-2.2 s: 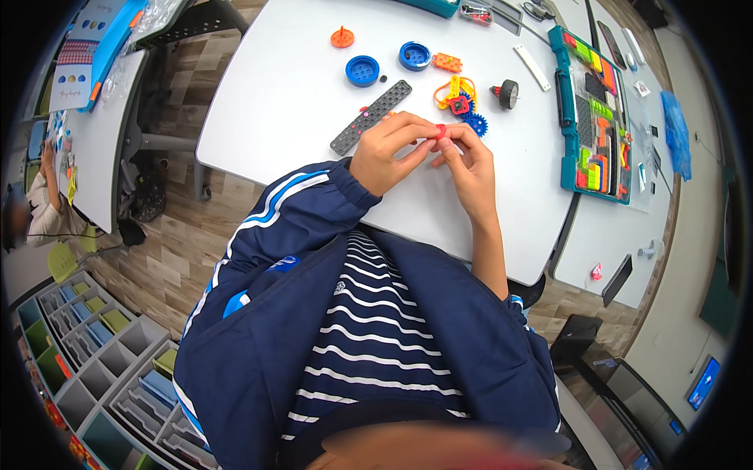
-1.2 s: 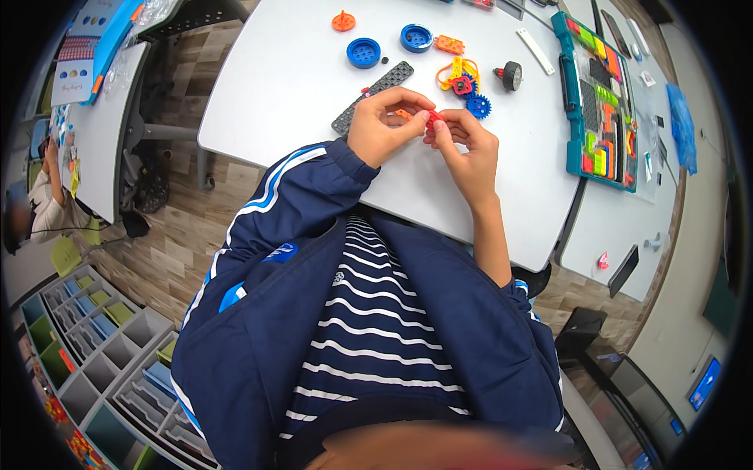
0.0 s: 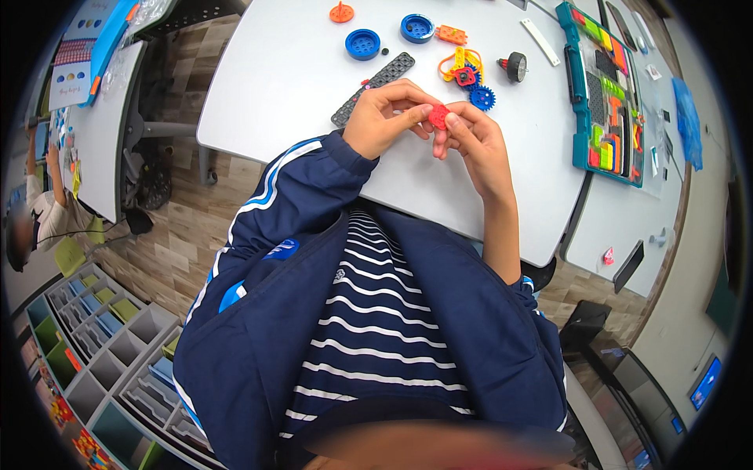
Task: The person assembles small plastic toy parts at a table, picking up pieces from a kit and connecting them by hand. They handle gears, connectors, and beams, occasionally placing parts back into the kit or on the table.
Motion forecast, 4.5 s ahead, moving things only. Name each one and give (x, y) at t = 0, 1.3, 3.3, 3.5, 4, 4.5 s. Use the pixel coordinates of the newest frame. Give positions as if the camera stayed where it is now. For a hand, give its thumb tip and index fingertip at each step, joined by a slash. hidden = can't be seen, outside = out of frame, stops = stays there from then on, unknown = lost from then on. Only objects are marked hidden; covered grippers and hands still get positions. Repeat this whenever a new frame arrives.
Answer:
small red square block: (439, 116) (445, 102) (495, 109) (499, 110) (522, 112) (527, 116)
left hand: (428, 108)/(438, 104) (431, 107)/(431, 98) (410, 75)/(415, 73) (435, 38)/(445, 42) outside outside
right hand: (450, 114)/(434, 118) (440, 111)/(439, 104) (498, 119)/(486, 122) (502, 117)/(489, 119) (520, 121)/(506, 117) (528, 125)/(510, 120)

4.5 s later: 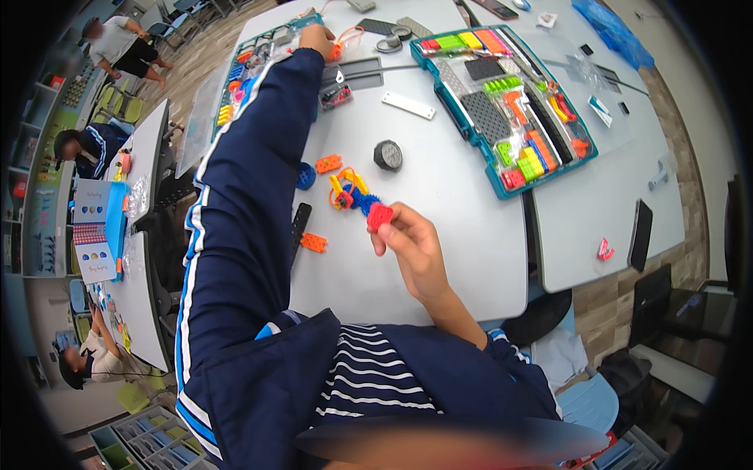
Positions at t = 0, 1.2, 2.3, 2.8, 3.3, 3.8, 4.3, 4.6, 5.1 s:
small red square block: (379, 216) (510, 176) (515, 177) (518, 176) (523, 172) (518, 175) (512, 179) stops
orange perforated block: (328, 163) (328, 163) (328, 163) (328, 163) (328, 163) (335, 175) (351, 217) (343, 218) (356, 222)
left hand: (329, 41)/(331, 36) (267, 160)/(267, 145) (242, 214)/(241, 201) (249, 221)/(247, 210) (309, 182)/(306, 163) (337, 187)/(332, 166) (352, 228)/(351, 212) (345, 225)/(356, 227) (346, 229)/(352, 212)
right hand: (379, 226)/(369, 229) (517, 174)/(520, 176) (525, 177)/(527, 173) (530, 178)/(532, 173) (532, 171)/(533, 165) (476, 180)/(473, 171) (344, 240)/(348, 199) (349, 239)/(344, 210) (362, 224)/(362, 215)

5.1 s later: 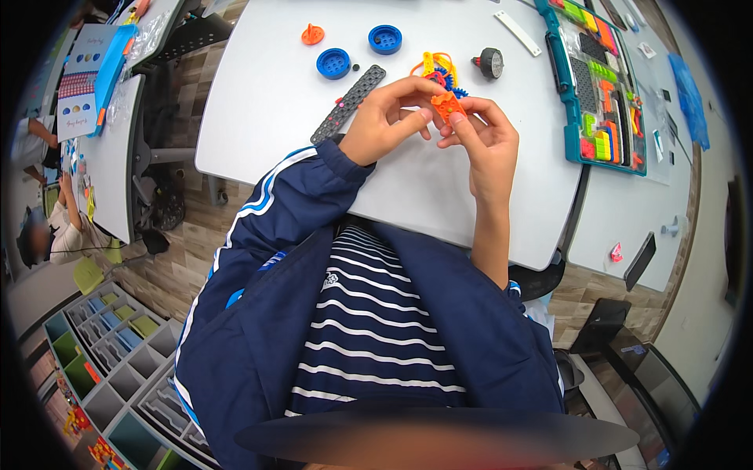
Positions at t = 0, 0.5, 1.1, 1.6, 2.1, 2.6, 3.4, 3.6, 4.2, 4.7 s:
orange perforated block: (448, 108) (445, 112) (442, 113) (529, 122) (535, 127) (525, 131) (519, 126) stops
left hand: (431, 110)/(443, 97) (432, 118)/(441, 103) (427, 110)/(437, 103) (412, 2)/outside outside outside outside outside outside outside
right hand: (453, 113)/(453, 104) (446, 115)/(449, 112) (451, 116)/(443, 109) (533, 125)/(532, 114) (538, 138)/(544, 128) (529, 141)/(536, 128) (522, 136)/(529, 125) stops

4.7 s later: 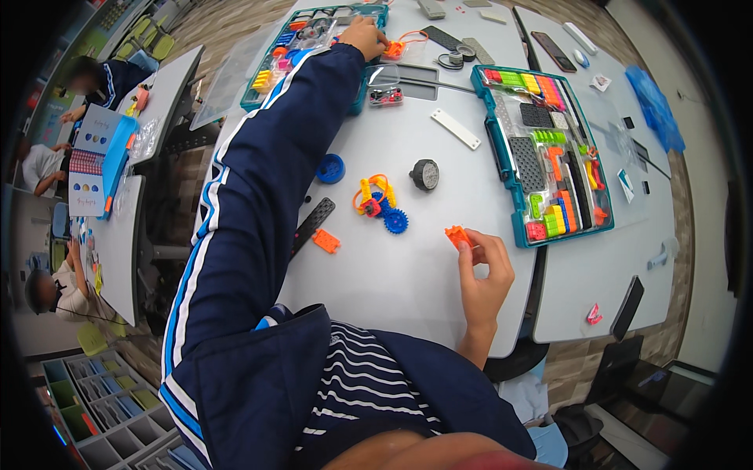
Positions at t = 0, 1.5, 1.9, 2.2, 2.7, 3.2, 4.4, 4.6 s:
orange perforated block: (458, 237) (588, 139) (611, 154) (615, 166) (612, 161) (345, 193) outside outside
left hand: (381, 45)/(385, 42) (313, 204)/(315, 192) (311, 206)/(313, 195) (309, 205)/(312, 195) (314, 203)/(318, 194) (326, 199)/(331, 179) (298, 32)/(296, 27) (302, 34)/(295, 24)
right hand: (464, 245)/(468, 232) (594, 148)/(598, 145) (615, 156)/(616, 158) (617, 166)/(617, 169) (615, 161)/(614, 162) (363, 189)/(365, 180) outside outside

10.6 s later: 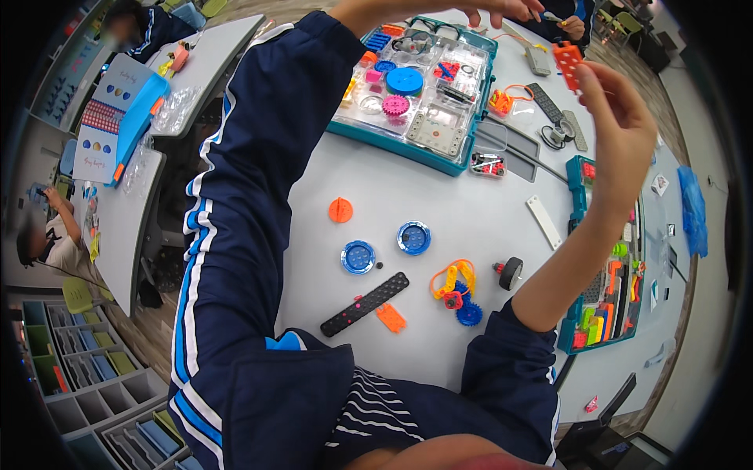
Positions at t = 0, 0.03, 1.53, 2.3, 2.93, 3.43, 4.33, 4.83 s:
flat orange perforated plate: (391, 317) (391, 317) (391, 317) (391, 317) (391, 317) (391, 317) (345, 360) hidden
left hand: (509, 4)/(523, 4) (517, 15)/(530, 13) outside (384, 25)/(384, 18) (384, 22)/(387, 14) (351, 189)/(359, 166) (402, 282)/(411, 263) (359, 248)/(362, 233)
right hand: (586, 67)/(586, 63) (577, 65)/(577, 63) (559, 53)/(558, 48) (554, 60)/(553, 56) (551, 60)/(548, 54) (536, 60)/(527, 53) (412, 315)/(424, 298) (344, 384)/(360, 365)

